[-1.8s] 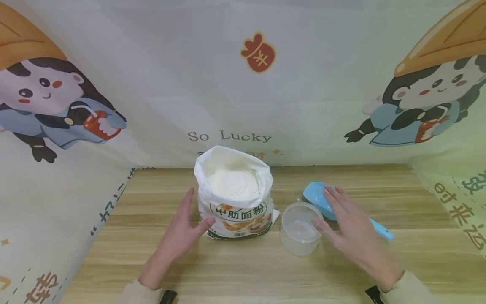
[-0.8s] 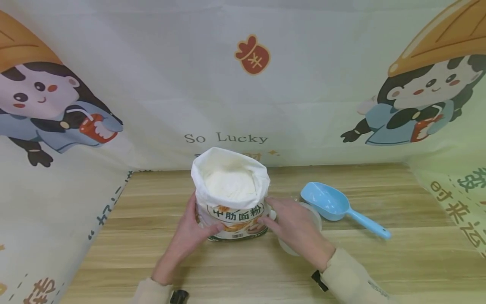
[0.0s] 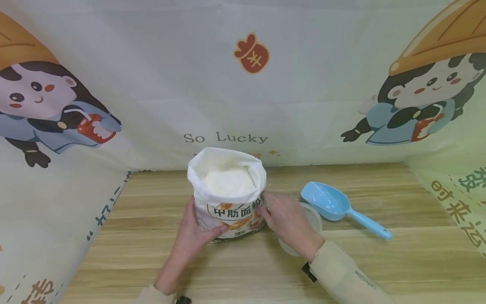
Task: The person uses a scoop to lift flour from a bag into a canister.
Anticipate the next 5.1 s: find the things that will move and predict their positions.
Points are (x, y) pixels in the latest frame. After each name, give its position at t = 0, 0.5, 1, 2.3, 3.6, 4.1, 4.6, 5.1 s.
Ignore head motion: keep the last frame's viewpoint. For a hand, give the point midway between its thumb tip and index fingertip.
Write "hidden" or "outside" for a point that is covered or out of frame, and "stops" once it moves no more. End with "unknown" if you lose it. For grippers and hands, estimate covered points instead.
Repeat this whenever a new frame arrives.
blue plastic scoop: (332, 202) (332, 202) (332, 202) (332, 201) (329, 182) (291, 171) (258, 169) (249, 175)
right hand: (253, 204) (275, 194) (334, 197) (336, 212) (343, 192) (316, 177) (288, 170) (270, 171)

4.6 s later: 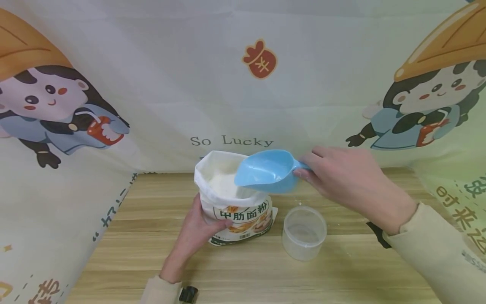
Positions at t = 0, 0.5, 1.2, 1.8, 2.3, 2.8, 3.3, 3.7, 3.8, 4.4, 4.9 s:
blue plastic scoop: (272, 171) (263, 178) (257, 184) (247, 184) (238, 183) (235, 180) (236, 176) (237, 173) (239, 172) (254, 172) (261, 171)
right hand: (294, 173) (276, 174) (273, 181) (258, 185) (251, 184) (247, 182) (249, 178) (253, 178) (255, 178) (269, 178) (277, 178)

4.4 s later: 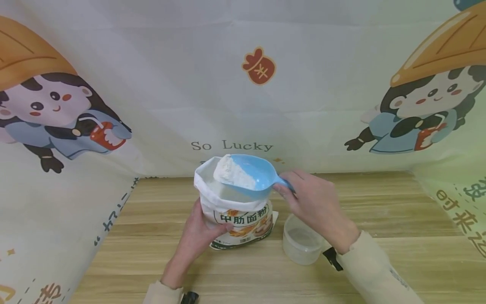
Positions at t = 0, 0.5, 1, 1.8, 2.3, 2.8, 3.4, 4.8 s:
blue plastic scoop: (254, 176) (261, 175) (278, 177) (318, 187) (335, 200) (344, 212) (345, 225) (339, 226)
right hand: (268, 182) (277, 182) (292, 185) (332, 199) (345, 209) (355, 217) (355, 226) (349, 221)

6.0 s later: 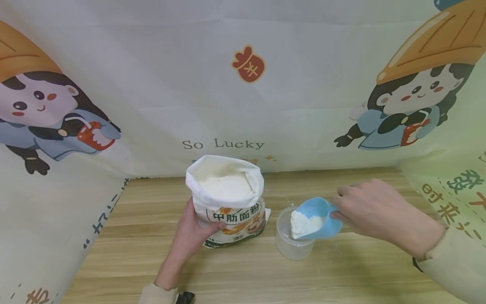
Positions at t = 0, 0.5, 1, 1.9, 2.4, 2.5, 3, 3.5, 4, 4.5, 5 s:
blue plastic scoop: (320, 219) (317, 217) (315, 215) (314, 210) (321, 208) (321, 207) (315, 198) (297, 184) (278, 176) (265, 173) (257, 177)
right hand: (326, 211) (321, 210) (321, 209) (324, 206) (334, 205) (335, 205) (329, 201) (315, 190) (301, 180) (286, 174) (275, 178)

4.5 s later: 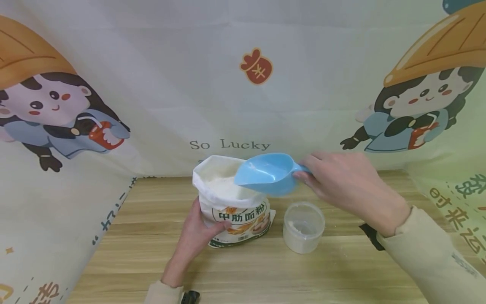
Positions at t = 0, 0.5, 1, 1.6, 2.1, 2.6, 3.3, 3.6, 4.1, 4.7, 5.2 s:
blue plastic scoop: (271, 174) (263, 178) (262, 185) (260, 186) (256, 189) (252, 189) (248, 189) (247, 189) (244, 187) (242, 187) (239, 187)
right hand: (292, 175) (281, 179) (276, 183) (278, 186) (272, 186) (267, 187) (262, 188) (260, 190) (256, 190) (254, 189) (250, 190)

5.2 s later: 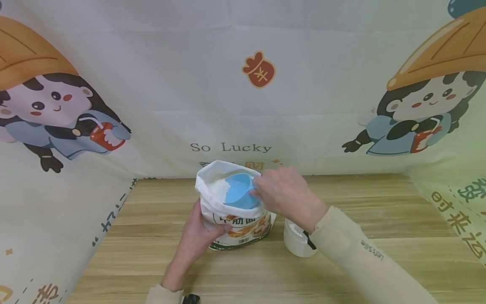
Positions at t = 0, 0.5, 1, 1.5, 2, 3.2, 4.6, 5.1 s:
blue plastic scoop: (240, 189) (237, 189) (235, 186) (237, 183) (241, 181) (260, 181) (298, 191) (329, 205)
right hand: (251, 193) (247, 192) (247, 188) (251, 188) (258, 186) (278, 185) (316, 199) (341, 210)

